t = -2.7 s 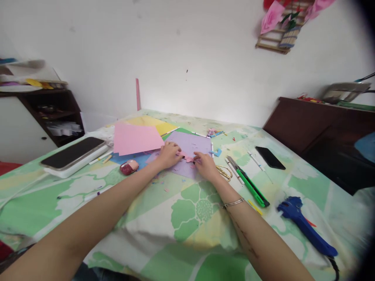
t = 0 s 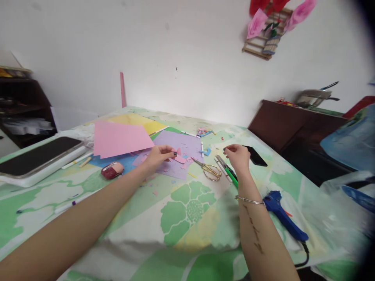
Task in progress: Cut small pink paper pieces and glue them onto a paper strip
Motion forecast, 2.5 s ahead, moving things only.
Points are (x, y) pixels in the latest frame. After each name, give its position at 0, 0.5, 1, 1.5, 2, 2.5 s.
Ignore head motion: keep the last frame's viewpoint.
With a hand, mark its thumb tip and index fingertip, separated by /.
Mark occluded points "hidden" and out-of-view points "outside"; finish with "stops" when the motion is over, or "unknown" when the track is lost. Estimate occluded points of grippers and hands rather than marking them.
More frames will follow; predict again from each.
left hand: (177, 153)/(176, 152) (178, 155)/(177, 154) (178, 155)/(177, 154) (178, 156)/(177, 156) (179, 155)/(177, 157) (181, 156)/(180, 159)
right hand: (227, 150)/(225, 150) (227, 170)/(228, 166) (221, 159)/(220, 156) (211, 157)/(210, 154) (244, 143)/(247, 142) (250, 157)/(254, 155)

